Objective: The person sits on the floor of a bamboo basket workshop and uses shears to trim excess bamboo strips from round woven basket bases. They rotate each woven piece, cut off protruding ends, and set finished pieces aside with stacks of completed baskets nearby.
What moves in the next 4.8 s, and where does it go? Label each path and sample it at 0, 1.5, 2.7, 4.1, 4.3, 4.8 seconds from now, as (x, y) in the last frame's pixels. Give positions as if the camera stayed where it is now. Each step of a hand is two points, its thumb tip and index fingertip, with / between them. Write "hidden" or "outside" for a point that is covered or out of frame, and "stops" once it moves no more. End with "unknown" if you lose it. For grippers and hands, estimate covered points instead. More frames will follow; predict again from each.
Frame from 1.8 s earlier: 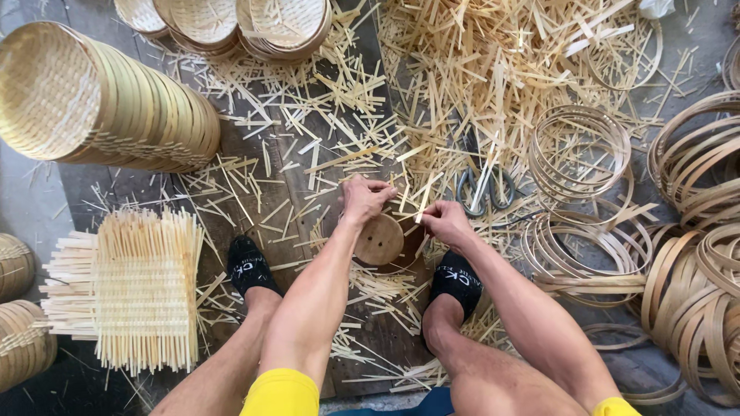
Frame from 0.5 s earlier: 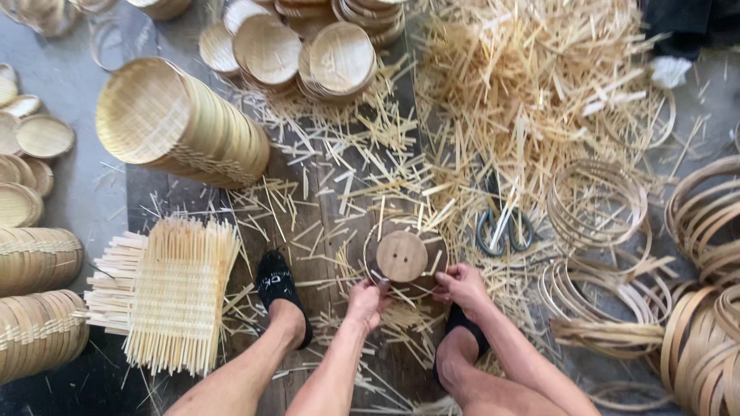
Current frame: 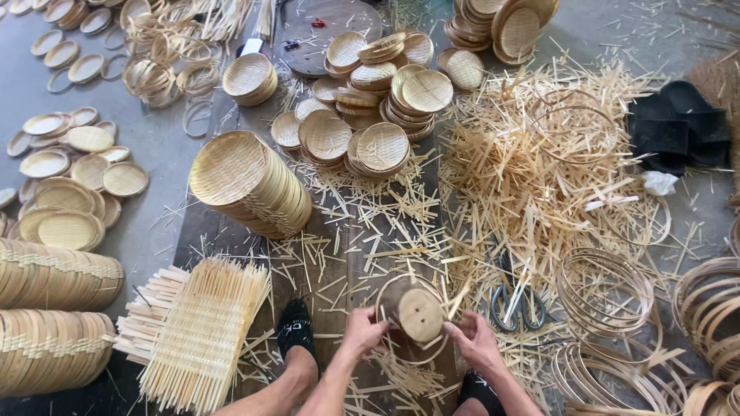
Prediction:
round woven bamboo basket: (413, 320) (374, 282) (359, 211) (226, 164) stops
woven bamboo strip mat: (206, 333) (206, 333) (206, 333) (206, 333) (206, 323) (161, 313)
left hand: (390, 319)/(392, 313) (335, 254)/(337, 258) (346, 261)/(357, 252) (264, 298)/(231, 270) (247, 330)/(230, 324) (210, 285)/(204, 293)
right hand: (443, 327)/(462, 315) (469, 314)/(453, 321) (465, 350)/(466, 345) stops

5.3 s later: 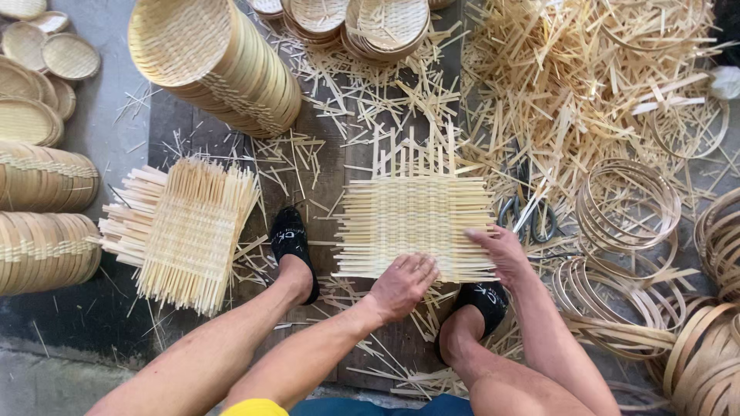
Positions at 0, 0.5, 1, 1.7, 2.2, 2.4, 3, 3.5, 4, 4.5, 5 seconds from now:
thin bamboo hoop: hidden hidden hidden (632, 214) (459, 203) (453, 229) (439, 215) (429, 205) (419, 218) stops
left hand: (424, 283)/(436, 264) (405, 269)/(430, 221) (400, 268)/(421, 223) (440, 186)/(424, 163) (381, 165)/(395, 175) (404, 162)/(402, 189) (380, 163)/(385, 190) (370, 174)/(375, 179) (377, 209)/(378, 200) stops
right hand: (471, 230)/(467, 228) (466, 238)/(469, 226) (537, 215)/(548, 211) (607, 248)/(583, 240) (552, 170)/(521, 192) (519, 163)/(517, 202) (519, 165)/(523, 204) (486, 199)/(483, 189) (462, 215)/(466, 208) stops

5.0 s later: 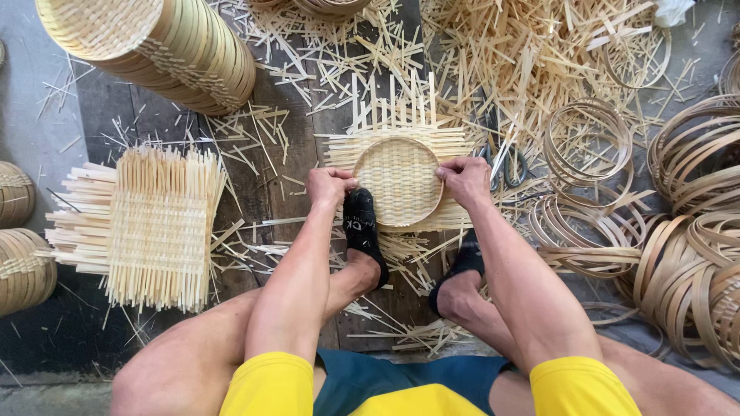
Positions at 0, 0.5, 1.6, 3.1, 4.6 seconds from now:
round wooden mold: hidden hidden hidden (384, 179) (400, 182)
woven bamboo strip mat: (397, 180) (397, 180) (397, 177) (382, 195) (393, 186)
metal shears: (499, 156) (499, 156) (499, 156) (499, 156) (470, 187)
left hand: (355, 180)/(351, 173) (355, 182)/(352, 177) (390, 145)/(393, 151) (383, 221)/(385, 219) (426, 202)/(394, 157)
right hand: (438, 169)/(443, 164) (438, 168)/(442, 164) (403, 148)/(399, 148) (491, 184)/(498, 187) (470, 194)/(493, 192)

